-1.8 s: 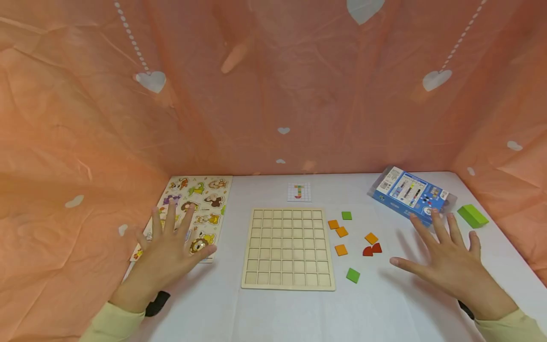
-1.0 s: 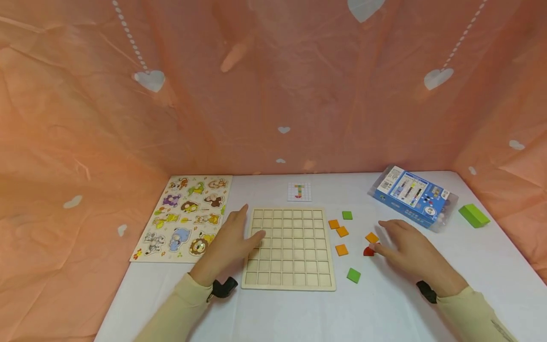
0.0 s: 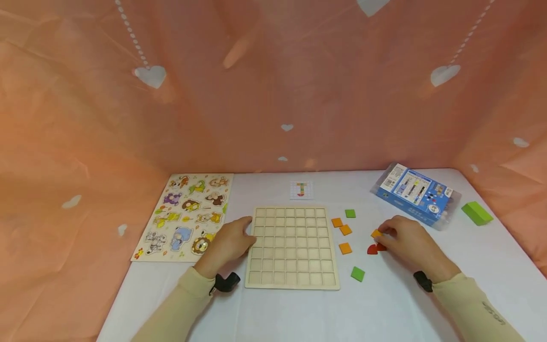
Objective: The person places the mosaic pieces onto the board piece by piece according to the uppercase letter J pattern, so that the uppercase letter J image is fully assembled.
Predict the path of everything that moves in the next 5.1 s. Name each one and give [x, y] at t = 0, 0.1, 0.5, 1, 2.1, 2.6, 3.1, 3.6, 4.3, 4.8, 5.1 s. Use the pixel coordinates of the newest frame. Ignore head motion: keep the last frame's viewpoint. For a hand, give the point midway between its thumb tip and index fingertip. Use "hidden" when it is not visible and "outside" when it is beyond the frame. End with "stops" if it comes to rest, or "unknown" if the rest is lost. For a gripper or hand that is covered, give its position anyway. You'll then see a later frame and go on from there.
orange square tile: [376, 235] [376, 234] [377, 234] [324, 218] [279, 221] stops
right hand: [374, 238] [374, 239] [374, 238] [322, 222] [277, 222] [277, 222] [323, 220] [345, 228] [344, 233] stops

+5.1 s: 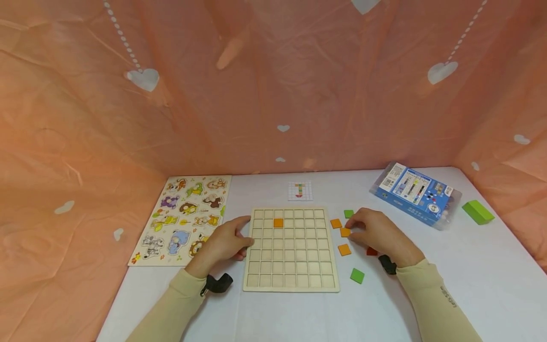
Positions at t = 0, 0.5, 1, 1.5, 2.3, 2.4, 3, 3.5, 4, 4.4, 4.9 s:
orange square tile: [345, 232] [325, 225] [300, 221] stops
right hand: [344, 234] [326, 227] [299, 223] [298, 222] [298, 223] [298, 223] [304, 221] [343, 214] stops

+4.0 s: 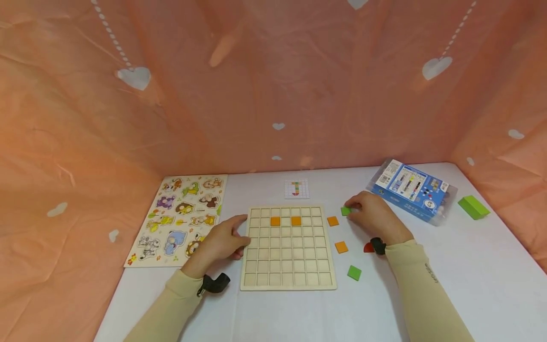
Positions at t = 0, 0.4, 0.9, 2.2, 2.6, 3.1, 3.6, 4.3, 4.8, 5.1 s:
green square tile: [345, 211] [346, 212] [346, 211] [285, 220] stops
right hand: [343, 213] [343, 214] [343, 214] [285, 221] [285, 221] [284, 222] [284, 222] [290, 218] [325, 227] [338, 241]

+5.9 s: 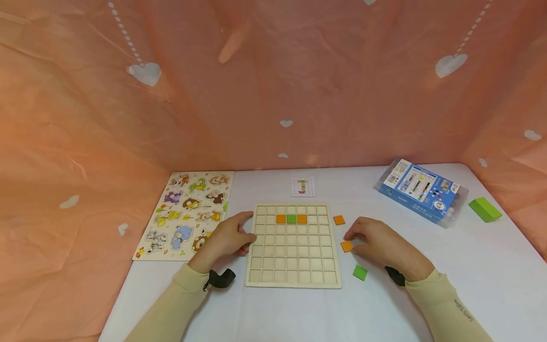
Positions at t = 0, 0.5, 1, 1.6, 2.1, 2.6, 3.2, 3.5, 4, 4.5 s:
orange square tile: [347, 246] [346, 246] [341, 238] [300, 227] [292, 229] stops
right hand: [345, 247] [346, 247] [343, 240] [300, 229] [293, 231] [291, 231] [293, 228] [297, 226] [320, 222] [352, 261]

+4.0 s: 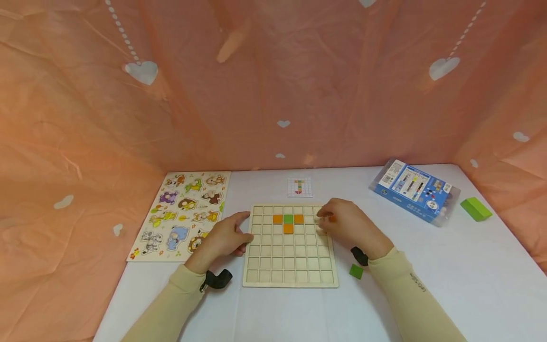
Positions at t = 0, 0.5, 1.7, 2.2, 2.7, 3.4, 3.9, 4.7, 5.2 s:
green square tile: [356, 272] [356, 272] [354, 266] [337, 246] [295, 236] [287, 238] stops
right hand: [317, 222] [348, 259] [353, 270] [337, 249] [295, 239] [288, 241] [289, 240] [290, 237] [319, 224]

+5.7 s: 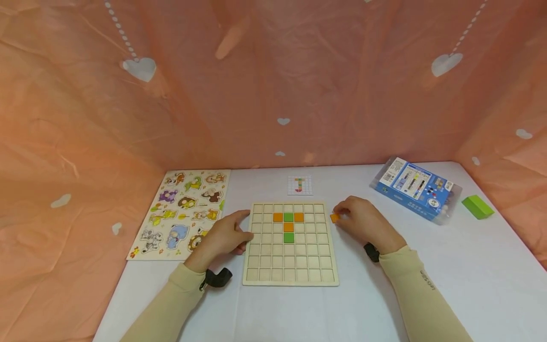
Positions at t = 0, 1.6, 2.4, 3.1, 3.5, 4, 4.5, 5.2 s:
orange square tile: [334, 218] [302, 233] [288, 248] stops
right hand: [334, 218] [301, 235] [286, 251] [287, 251] [287, 251] [287, 252] [287, 251] [322, 237]

